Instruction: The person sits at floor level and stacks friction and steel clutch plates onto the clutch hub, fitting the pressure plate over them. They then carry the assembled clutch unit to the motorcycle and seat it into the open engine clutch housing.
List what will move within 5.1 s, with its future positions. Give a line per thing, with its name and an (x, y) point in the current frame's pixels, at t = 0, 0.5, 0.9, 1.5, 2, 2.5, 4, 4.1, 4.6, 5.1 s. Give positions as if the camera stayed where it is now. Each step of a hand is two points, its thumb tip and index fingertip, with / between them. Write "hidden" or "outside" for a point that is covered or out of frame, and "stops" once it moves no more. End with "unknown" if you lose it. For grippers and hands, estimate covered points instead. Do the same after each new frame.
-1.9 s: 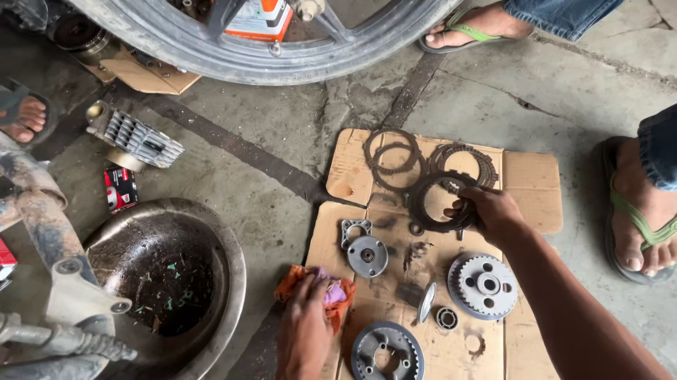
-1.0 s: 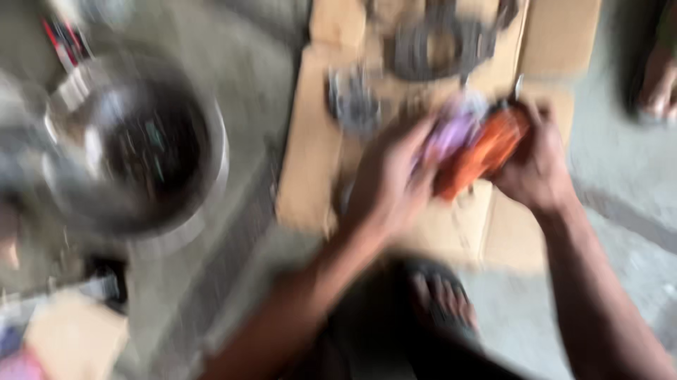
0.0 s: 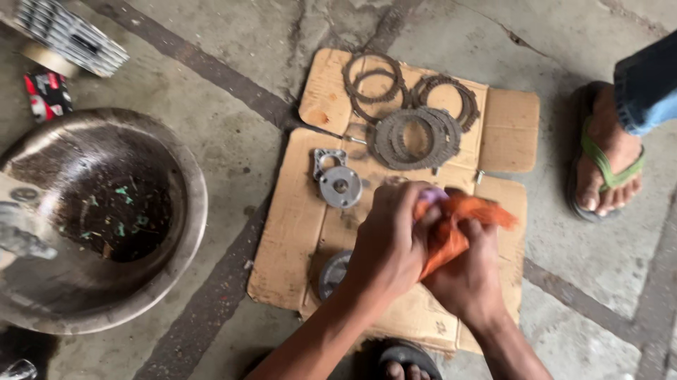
orange and purple rag: (450, 224) (426, 218) (427, 249) (375, 206) (329, 196) (283, 164) (298, 171) stops
silver toothed clutch hub: (450, 227) (443, 243) (454, 235) (411, 222) (483, 194) (462, 163) (464, 149) stops
tabbed friction plate: hidden hidden hidden hidden hidden hidden (462, 153) (467, 159) (476, 159) (545, 152)
left hand: (431, 196)/(426, 187) (404, 194)/(418, 189) (413, 237)/(425, 211) (412, 207)/(409, 201) (335, 171)/(322, 178) (369, 180)/(345, 141) (438, 134)/(452, 150) (436, 133)/(456, 157) (433, 116)/(465, 150) (458, 170)/(428, 139)
right hand: (401, 249)/(426, 199) (401, 275)/(456, 205) (420, 256)/(465, 207) (426, 227)/(409, 213) (519, 191)/(478, 184) (442, 183)/(483, 146) (511, 162)/(494, 169) (524, 175)/(506, 175) (546, 172)/(509, 176) (587, 185)/(581, 172)

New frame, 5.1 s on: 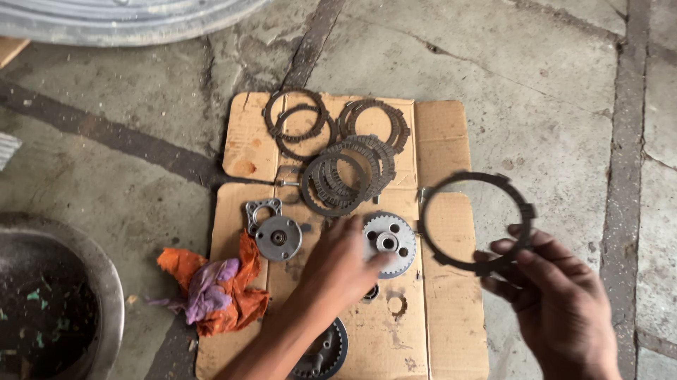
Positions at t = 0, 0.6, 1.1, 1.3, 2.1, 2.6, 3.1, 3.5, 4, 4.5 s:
silver toothed clutch hub: (387, 244) (412, 257) (358, 318) (348, 321) (349, 329) (321, 305) (308, 293) (320, 282) (324, 298) (349, 319)
tabbed friction plate: (476, 223) (497, 275) (357, 313) (349, 315) (358, 318) (329, 304) (314, 295) (322, 287) hidden hidden
smooth steel clutch plate: (335, 184) (335, 184) (335, 184) (335, 184) (335, 184) (335, 184) (334, 170) (367, 135) (337, 294) (353, 316)
left hand: (390, 258)/(355, 218) (425, 280)/(386, 234) (300, 292)/(337, 276) (287, 285)/(335, 272) (290, 276)/(359, 247) (247, 267)/(327, 228) (232, 263)/(307, 221) (244, 252)/(318, 214) (251, 250)/(334, 207) (280, 265)/(357, 231)
right hand: (525, 259)/(517, 243) (518, 316)/(514, 295) outside/(368, 371) (370, 379)/(353, 370) (364, 374)/(395, 273) (363, 283)/(376, 220) (356, 207)/(351, 194) (390, 163)/(397, 159) (374, 358)/(376, 330) outside/(377, 258)

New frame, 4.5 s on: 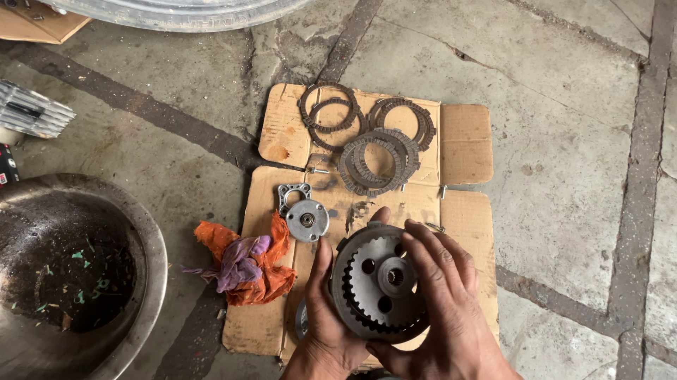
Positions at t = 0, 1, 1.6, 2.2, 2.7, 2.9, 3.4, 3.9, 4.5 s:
silver toothed clutch hub: (385, 281) (395, 279) (394, 274) (391, 270) (394, 271) (394, 272) (392, 273) (390, 271) (367, 266)
smooth steel clutch plate: (383, 284) (396, 280) (393, 270) (393, 269) (394, 271) (391, 271) (390, 274) (386, 272) (364, 267)
left hand: (319, 240)/(385, 217) (322, 243)/(389, 216) (326, 238)/(386, 213) (323, 235)/(384, 211) (322, 234)/(387, 209) (322, 235)/(387, 211) (321, 235)/(386, 210) (319, 232)/(385, 205) (294, 233)/(360, 202)
right hand: (377, 346)/(406, 238) (364, 326)/(432, 236) (372, 327)/(430, 225) (378, 333)/(421, 224) (380, 330)/(421, 225) (376, 331)/(418, 225) (370, 330)/(422, 227) (365, 331)/(418, 223) (407, 251)/(425, 198)

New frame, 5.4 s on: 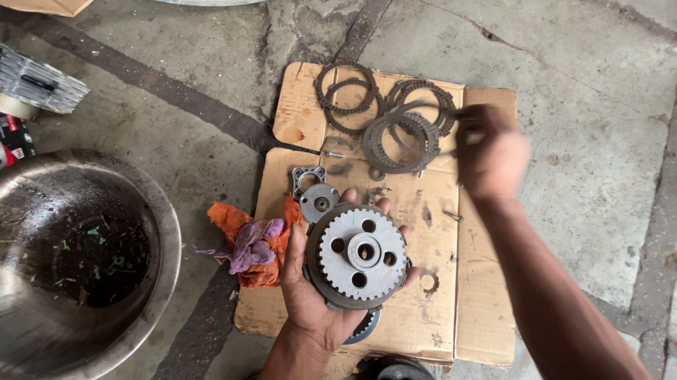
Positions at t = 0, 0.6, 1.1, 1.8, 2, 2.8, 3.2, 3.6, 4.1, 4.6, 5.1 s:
silver toothed clutch hub: (362, 253) (393, 281) (393, 280) (394, 277) (391, 279) (400, 287) (402, 292) (384, 283) (379, 275) (371, 276) (386, 289)
smooth steel clutch plate: (358, 255) (387, 282) (386, 282) hidden hidden hidden hidden hidden hidden hidden hidden
tabbed friction plate: (425, 130) (409, 284) (406, 281) (396, 284) (392, 285) (401, 293) (401, 297) (378, 289) (373, 280) (365, 283) hidden
smooth steel clutch plate: hidden (396, 151) (396, 151) (396, 151) (396, 151) (396, 151) (396, 151) (396, 151) (394, 149) (427, 258) (393, 292)
left hand: (289, 223)/(353, 194) (327, 242)/(391, 221) (326, 241)/(391, 219) (322, 237)/(394, 216) (322, 238)/(389, 215) (329, 246)/(397, 226) (332, 250)/(402, 228) (309, 242)/(382, 216) (307, 235)/(375, 210) (305, 240)/(369, 219) (317, 251)/(382, 232)
right hand: (465, 119)/(465, 115) (468, 282)/(454, 285) (475, 279)/(457, 282) (440, 339)/(440, 327) (424, 334)/(423, 332) (413, 357)/(460, 252) (405, 357)/(443, 246) (403, 177)/(399, 161) (400, 151)/(401, 143) (476, 253)/(465, 247) (442, 284)/(432, 289)

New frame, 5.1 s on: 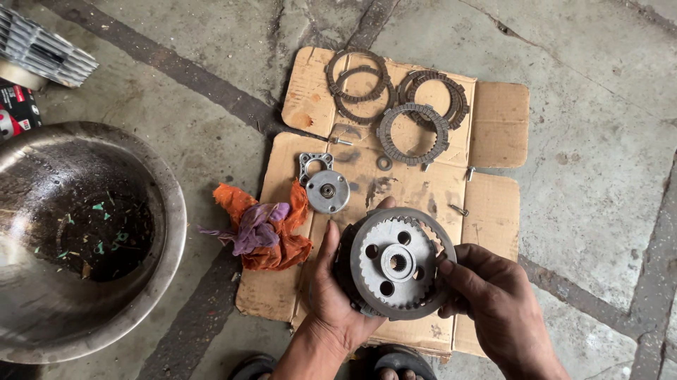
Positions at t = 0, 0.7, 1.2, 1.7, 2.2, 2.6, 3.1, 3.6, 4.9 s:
silver toothed clutch hub: (395, 263) (396, 260) (399, 261) (404, 266) (396, 263) (401, 269) (403, 264) (393, 261) (382, 273)
smooth steel clutch plate: (403, 264) (401, 264) (398, 266) (402, 269) (392, 267) (396, 274) (402, 267) (389, 263) (373, 278)
tabbed friction plate: (413, 134) (413, 134) (413, 134) (413, 134) (413, 134) (413, 134) (413, 134) (413, 134) (397, 282)
left hand: (328, 223)/(393, 208) (327, 218)/(395, 197) (324, 219)/(400, 198) (329, 220)/(405, 200) (323, 223)/(395, 200) (332, 223)/(400, 206) (336, 221)/(404, 203) (322, 219)/(391, 200) (318, 233)/(383, 215)
right hand: (450, 264)/(439, 270) (416, 321)/(409, 309) (418, 316)/(412, 301) (405, 326)/(415, 306) (399, 327)/(437, 265) (392, 329)/(417, 214) (384, 321)/(428, 220) (427, 264)/(473, 199) (465, 284)/(447, 284)

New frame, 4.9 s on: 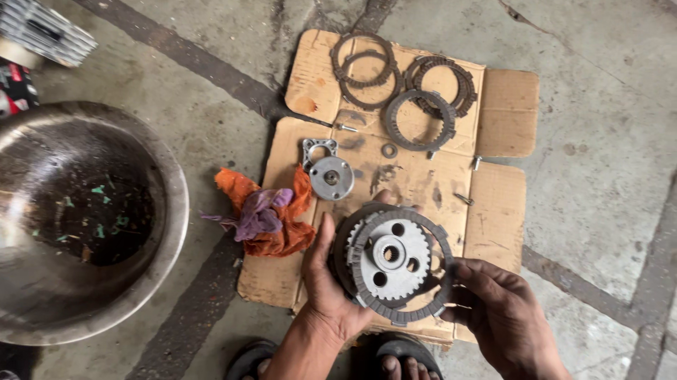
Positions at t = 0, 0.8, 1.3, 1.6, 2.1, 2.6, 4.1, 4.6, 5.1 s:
tabbed friction plate: (402, 266) (404, 261) (401, 261) (503, 265) (395, 256) (394, 254) (390, 248) stops
smooth steel clutch plate: (417, 120) (417, 120) (417, 120) (417, 120) (417, 120) (417, 120) (417, 120) (421, 116) (428, 105)
left hand: (323, 214)/(389, 197) (319, 212)/(392, 196) (325, 212)/(398, 197) (323, 212)/(398, 194) (321, 206)/(401, 187) (317, 206)/(392, 188) stops
right hand: (470, 269)/(451, 270) (485, 261)/(455, 259) (475, 260)/(447, 256) (502, 295)/(500, 292) (448, 294)/(447, 282) (445, 292)/(450, 273) (419, 158)/(417, 138) (422, 137)/(420, 138) (430, 106)/(433, 123)

